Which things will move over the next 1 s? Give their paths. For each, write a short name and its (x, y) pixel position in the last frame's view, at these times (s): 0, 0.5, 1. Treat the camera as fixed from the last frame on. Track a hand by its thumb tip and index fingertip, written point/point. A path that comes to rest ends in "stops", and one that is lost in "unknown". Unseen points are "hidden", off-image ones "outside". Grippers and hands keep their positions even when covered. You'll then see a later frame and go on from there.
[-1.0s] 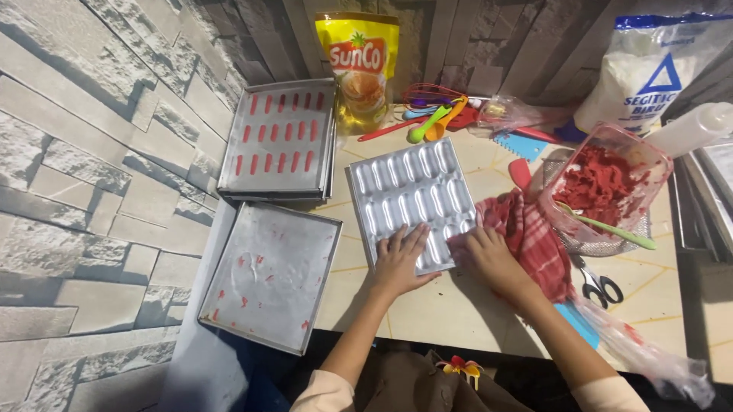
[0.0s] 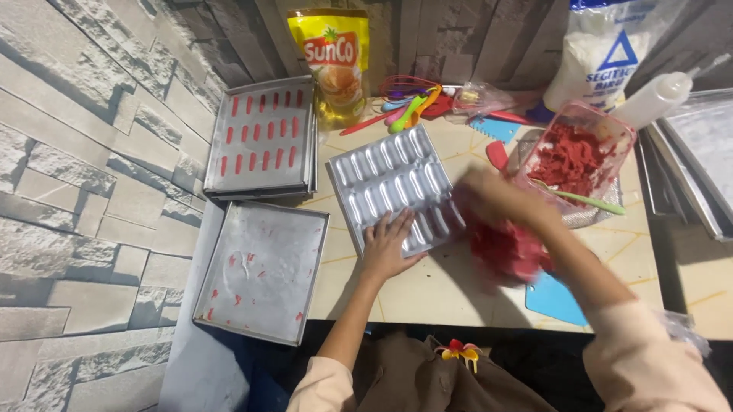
red striped cloth: (504, 243) (467, 106) (467, 106)
left hand: (423, 255)/(413, 214) (428, 255)/(414, 213) (440, 293)/(434, 249)
right hand: (470, 199)/(466, 193) (586, 219)/(579, 215) (549, 268)/(534, 248)

